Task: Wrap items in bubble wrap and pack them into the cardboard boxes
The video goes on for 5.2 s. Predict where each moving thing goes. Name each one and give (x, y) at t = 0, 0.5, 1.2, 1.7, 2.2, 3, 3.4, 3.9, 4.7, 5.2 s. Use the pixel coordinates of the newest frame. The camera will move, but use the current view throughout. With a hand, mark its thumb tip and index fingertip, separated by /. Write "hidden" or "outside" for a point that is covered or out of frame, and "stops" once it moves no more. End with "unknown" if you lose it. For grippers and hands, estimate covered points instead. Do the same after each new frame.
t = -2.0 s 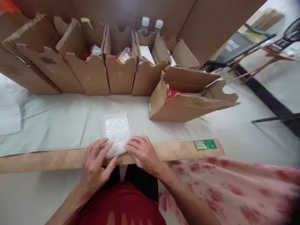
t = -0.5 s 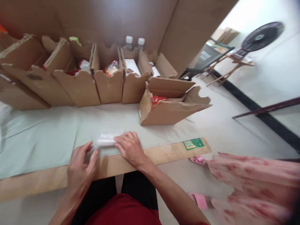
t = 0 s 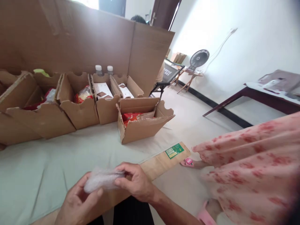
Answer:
bubble wrap strip: (104, 181) (173, 101) (133, 127) (136, 123) hidden hidden hidden hidden hidden hidden
cardboard box with red snack packets: (143, 122) (146, 122) (145, 122) (143, 119) (142, 121) (107, 98) (71, 66) (79, 75) (169, 128) (162, 107)
left hand: (100, 184)/(99, 172) (130, 131)/(138, 130) (128, 134)/(138, 130) (130, 135)/(137, 124) (135, 131)/(126, 118) (84, 124)/(82, 103) (43, 99)/(48, 86) (34, 105)/(44, 94) (146, 128)/(150, 116) (128, 153)/(129, 141)
right hand: (114, 183)/(112, 171) (182, 106)/(182, 101) (136, 123)/(131, 128) (142, 117)/(137, 117) (160, 126)/(156, 119) (164, 109)/(156, 99) (158, 84)/(146, 72) (144, 87)/(134, 78) (183, 146)/(182, 131) (164, 116)/(182, 109)

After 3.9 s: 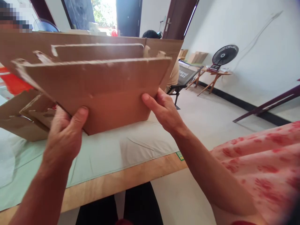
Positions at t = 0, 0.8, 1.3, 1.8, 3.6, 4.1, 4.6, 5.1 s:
cardboard box with red snack packets: (105, 89) (177, 130) (172, 111) (158, 100) (150, 92) stops
cardboard box with white carton: (141, 94) (141, 94) (141, 94) (141, 94) (148, 117) (146, 115) stops
long bubble wrap strip: (6, 167) (6, 167) (6, 167) (6, 167) (6, 167) outside (4, 165) (89, 156)
left hand: (87, 106)/(88, 100) (154, 128)/(158, 118) (138, 150)/(139, 140) (135, 152)/(139, 146) (121, 137)/(120, 126) (9, 172)/(7, 170) (64, 159)/(68, 164) (82, 171)/(85, 164)
right hand: (143, 95)/(140, 88) (191, 147)/(192, 133) (174, 118)/(193, 112) (157, 113)/(167, 106) (158, 133)/(160, 129) unknown

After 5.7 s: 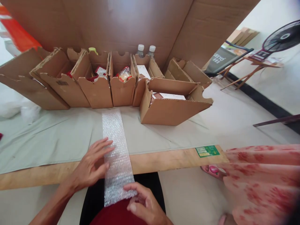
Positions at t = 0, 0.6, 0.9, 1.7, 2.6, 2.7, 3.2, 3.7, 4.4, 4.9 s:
long bubble wrap strip: (116, 156) (110, 138) (106, 138) (106, 136) (109, 142) (110, 149) (115, 158) (127, 158) (222, 111) (199, 98)
left hand: (107, 162)/(115, 150) (106, 158)/(104, 144) (106, 167)/(108, 156) (102, 153)/(104, 144) (101, 158)/(102, 150) (109, 157)/(110, 147) (115, 158)/(113, 150) (119, 159)/(118, 147) (163, 105)/(167, 101) (163, 104)/(166, 103)
right hand: (130, 207)/(124, 189) (128, 167)/(121, 160) (122, 162)/(115, 160) (119, 157)/(115, 151) (119, 152)/(118, 148) (118, 160)/(116, 158) (128, 155)/(124, 154) (132, 166)/(129, 161) (230, 116)/(225, 109) (211, 92)/(207, 92)

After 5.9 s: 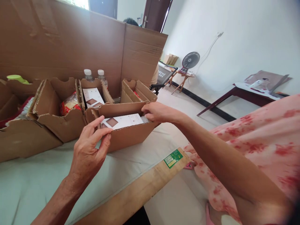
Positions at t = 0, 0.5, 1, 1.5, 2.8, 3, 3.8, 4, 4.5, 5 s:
cardboard box with white carton: (124, 126) (126, 127) (87, 180) (91, 169) (152, 139) (144, 134) (139, 126) (133, 118) (119, 95) (119, 95)
long bubble wrap strip: (145, 119) (145, 119) (133, 151) (145, 143) (168, 135) hidden hidden hidden hidden hidden
cardboard box with white carton: (95, 97) (95, 97) (95, 97) (95, 97) (95, 97) (95, 97) (95, 97) (95, 97) (95, 97) (97, 106)
left hand: (108, 134)/(113, 130) (112, 142)/(101, 125) (71, 212)/(56, 184) (51, 224)/(42, 188) (123, 146)/(123, 131) (116, 135)/(113, 130) (127, 144)/(123, 134) (124, 144)/(120, 135) (123, 145)/(121, 135) (122, 154)/(119, 141)
right hand: (150, 116)/(146, 118) (146, 132)/(146, 122) (133, 173)/(135, 157) (141, 175)/(143, 155) (166, 157)/(164, 134) (150, 152)/(167, 131) (139, 146)/(164, 134) (129, 135)/(153, 124) (125, 136)/(127, 129) (101, 116)/(98, 107)

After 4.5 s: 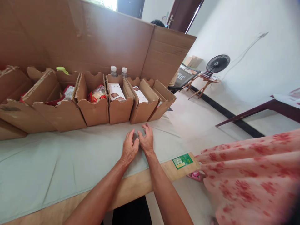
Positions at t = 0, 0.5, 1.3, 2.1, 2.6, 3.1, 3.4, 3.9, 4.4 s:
cardboard box with white carton: (120, 99) (120, 100) (144, 149) (124, 129) (125, 128) (126, 127) (126, 128) (126, 128) (131, 124)
left hand: (136, 139)/(135, 130) (135, 147)/(133, 135) (117, 169)/(110, 151) (107, 150)/(102, 140) (107, 149)/(102, 143) (107, 148)/(102, 143) (107, 148)/(102, 142) (106, 148)/(100, 141) (111, 148)/(104, 134)
right hand: (139, 132)/(141, 125) (122, 110)/(120, 101) (163, 173)/(166, 158) (152, 120)/(151, 115) (152, 117)/(151, 113) (150, 107)/(150, 106) (153, 107)/(153, 108) (157, 112)/(158, 108) (148, 137)/(147, 131)

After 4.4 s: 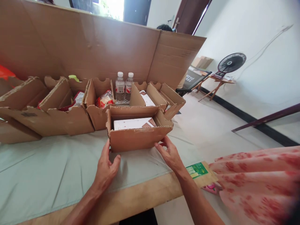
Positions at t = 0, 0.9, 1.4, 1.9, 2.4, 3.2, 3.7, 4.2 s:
short bubble wrap sheet: hidden outside outside outside (78, 205) (97, 184) (100, 188) (96, 183)
left hand: (118, 153)/(110, 139) (25, 197)/(37, 183) outside outside (84, 178)/(85, 188) (94, 181)/(88, 167) (78, 183)/(73, 167) (77, 179)/(83, 169)
right hand: (155, 143)/(154, 136) (109, 187)/(105, 184) unknown

